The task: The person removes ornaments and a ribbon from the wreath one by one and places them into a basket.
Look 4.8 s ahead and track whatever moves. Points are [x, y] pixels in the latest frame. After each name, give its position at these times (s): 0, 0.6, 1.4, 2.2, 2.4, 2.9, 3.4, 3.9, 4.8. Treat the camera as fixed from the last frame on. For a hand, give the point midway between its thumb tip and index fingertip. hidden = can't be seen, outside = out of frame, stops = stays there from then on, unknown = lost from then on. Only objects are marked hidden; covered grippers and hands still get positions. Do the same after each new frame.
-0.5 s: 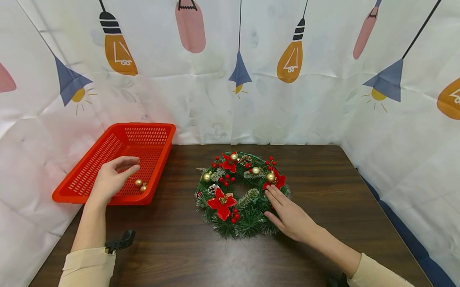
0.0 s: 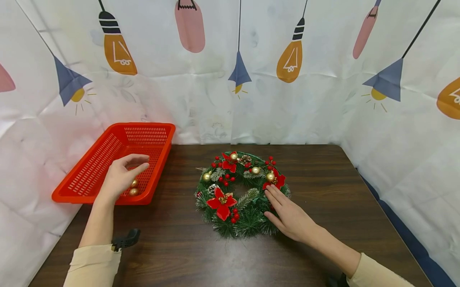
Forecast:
left hand: [138, 162] [153, 162] [174, 167] [193, 172] [196, 174] [200, 175] [203, 178] [204, 179] [203, 174]

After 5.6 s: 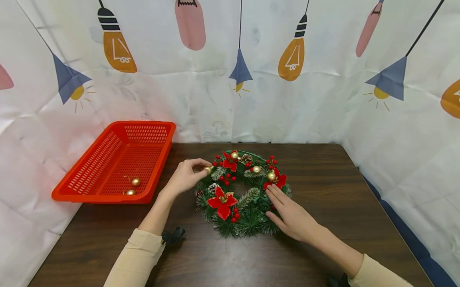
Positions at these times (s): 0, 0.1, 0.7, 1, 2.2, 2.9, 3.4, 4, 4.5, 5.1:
small gold ball ornament: [208, 170] [208, 170] [208, 164] [206, 161] [201, 158] [201, 157] [201, 159] [197, 160] [201, 164] [198, 167]
left hand: [203, 170] [203, 169] [203, 164] [201, 161] [195, 158] [195, 157] [195, 159] [192, 160] [196, 165] [193, 168]

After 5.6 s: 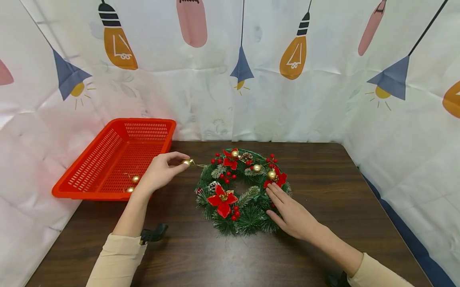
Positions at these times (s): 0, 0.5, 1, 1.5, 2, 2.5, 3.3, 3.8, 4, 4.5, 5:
small gold ball ornament: [186, 163] [169, 163] [154, 158] [139, 161] [136, 166] [135, 169] hidden hidden hidden hidden hidden
green wreath with red flowers: [244, 191] [244, 191] [242, 193] [239, 203] [241, 200] [240, 196] [240, 196] [240, 196] [240, 196] [235, 204] [238, 200]
left hand: [180, 164] [162, 163] [145, 157] [130, 160] [128, 165] [129, 168] [137, 165] [146, 161] [149, 161] [154, 162] [162, 161]

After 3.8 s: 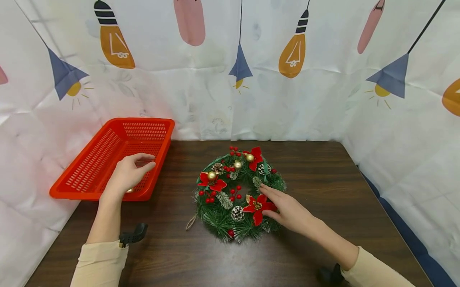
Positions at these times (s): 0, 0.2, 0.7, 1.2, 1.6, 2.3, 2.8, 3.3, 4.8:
small gold ball ornament: [211, 175] [211, 175] [211, 175] [211, 175] [211, 175] [211, 175] [211, 175] [210, 204] [211, 184]
left hand: [146, 161] [148, 161] [153, 161] [161, 161] [172, 168] [193, 186] [207, 203] [209, 206] [209, 185]
right hand: [255, 203] [258, 203] [261, 202] [272, 179] [258, 195] [253, 201] stops

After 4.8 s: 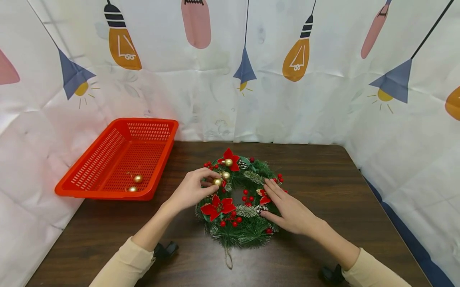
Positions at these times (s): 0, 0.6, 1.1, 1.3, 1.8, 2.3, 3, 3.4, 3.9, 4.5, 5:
small gold ball ornament: [217, 183] [219, 180] [222, 177] [220, 175] [214, 170] [203, 166] [188, 162] [178, 160] [167, 158] [153, 158] [146, 160]
left hand: [212, 185] [215, 182] [218, 179] [216, 177] [209, 172] [197, 167] [181, 163] [171, 160] [159, 157] [144, 156] [136, 159]

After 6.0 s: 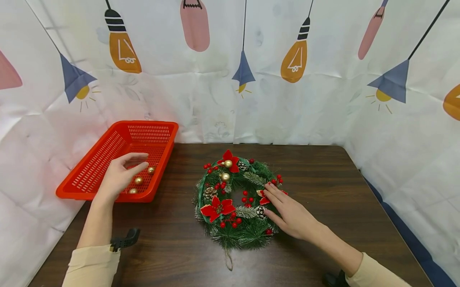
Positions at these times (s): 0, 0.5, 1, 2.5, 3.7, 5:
left hand: [137, 160] [149, 158] [164, 160] [203, 173] [220, 177] [217, 177]

